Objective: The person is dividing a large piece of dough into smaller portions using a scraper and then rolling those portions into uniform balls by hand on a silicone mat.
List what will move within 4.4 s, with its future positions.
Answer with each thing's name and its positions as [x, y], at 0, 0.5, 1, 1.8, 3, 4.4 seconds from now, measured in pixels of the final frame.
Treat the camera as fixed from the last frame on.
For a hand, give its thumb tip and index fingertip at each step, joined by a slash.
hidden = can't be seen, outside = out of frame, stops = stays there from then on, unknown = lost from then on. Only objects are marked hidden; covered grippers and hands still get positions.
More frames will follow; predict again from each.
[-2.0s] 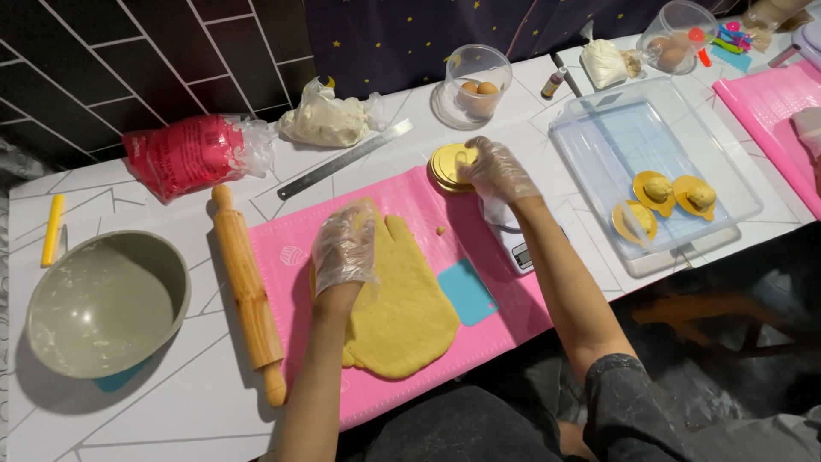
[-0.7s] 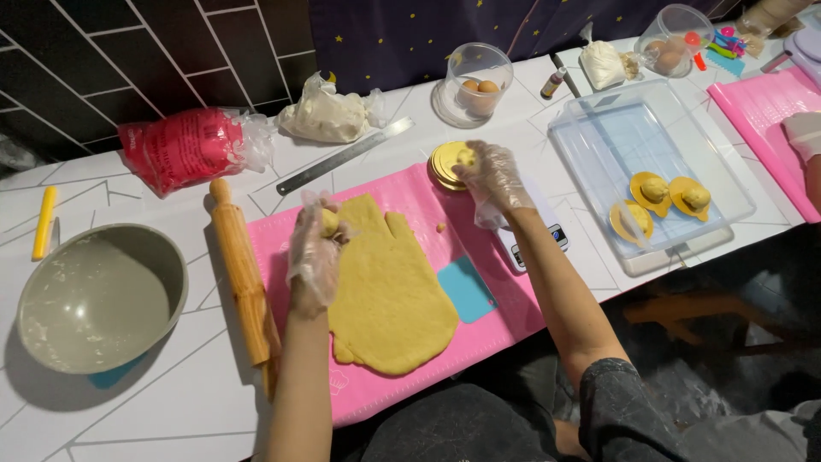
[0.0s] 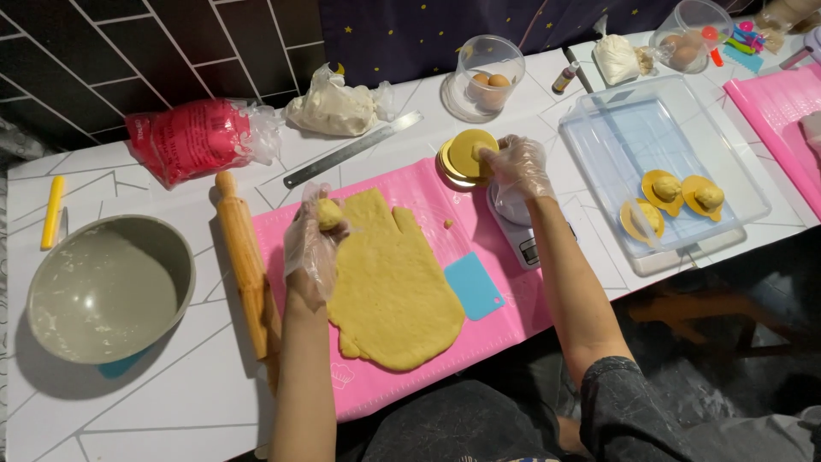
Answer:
small yellow dough ball: [327, 213] [327, 200] [351, 198] [373, 215] [380, 209] [377, 218]
round gold cake board: [473, 153] [467, 146] [387, 210] [379, 218] [376, 214] [375, 221]
left hand: [309, 194]/[324, 189] [313, 186]/[317, 182] [356, 203]/[335, 177] [323, 206]/[348, 192] [341, 204]/[353, 200] [373, 219]/[358, 207]
right hand: [477, 152]/[492, 153] [480, 140]/[480, 139] [404, 216]/[403, 200] [395, 221]/[392, 208] [399, 214]/[397, 200] [388, 227]/[390, 211]

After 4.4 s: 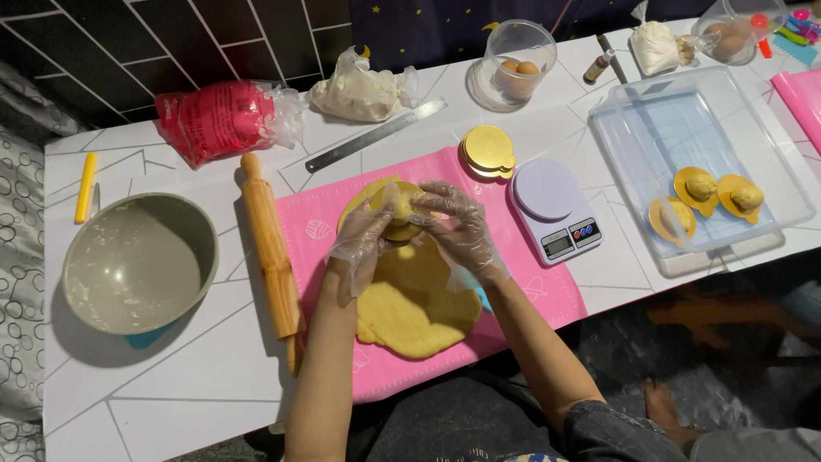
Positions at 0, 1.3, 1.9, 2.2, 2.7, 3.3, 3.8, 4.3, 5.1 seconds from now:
small yellow dough ball: [399, 207] [404, 213] [407, 207] [408, 208] [412, 208] [412, 207] [419, 206] [426, 204] [412, 219]
round gold cake board: [396, 209] [407, 212] [405, 207] [406, 207] [411, 208] [411, 207] [416, 205] [423, 205] [412, 218]
left hand: [395, 207]/[379, 194] [397, 207]/[388, 199] [418, 206]/[395, 188] [402, 200]/[392, 189] [424, 204]/[409, 191] [401, 199]/[396, 189] [366, 192]/[367, 189] [325, 213]/[376, 185] [424, 205]/[412, 197]
right hand: [410, 216]/[412, 200] [379, 210]/[391, 206] [392, 207]/[399, 198] [404, 212]/[414, 199] [407, 200]/[414, 194] [399, 194]/[409, 192] [429, 193]/[423, 191] [439, 193]/[426, 195] [399, 214]/[397, 196]

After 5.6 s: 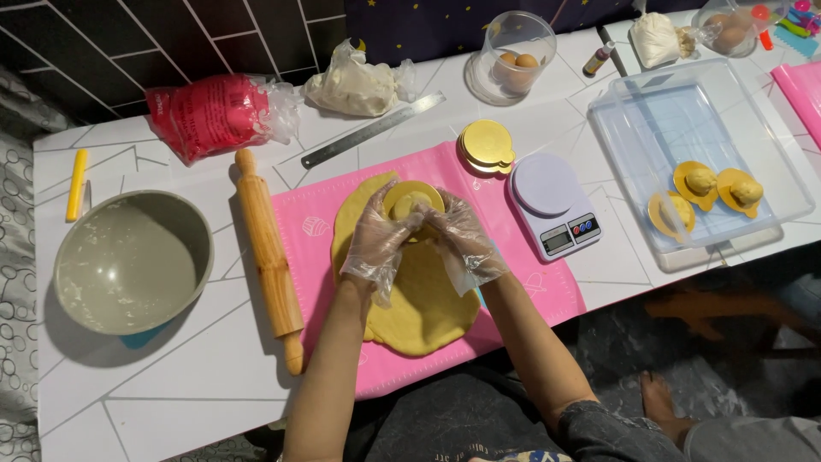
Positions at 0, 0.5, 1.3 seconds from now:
left hand: [422, 215]/[392, 182] [406, 203]/[394, 190] [395, 202]/[394, 179]
right hand: [407, 206]/[405, 198] [414, 211]/[423, 207] [413, 216]/[407, 196]

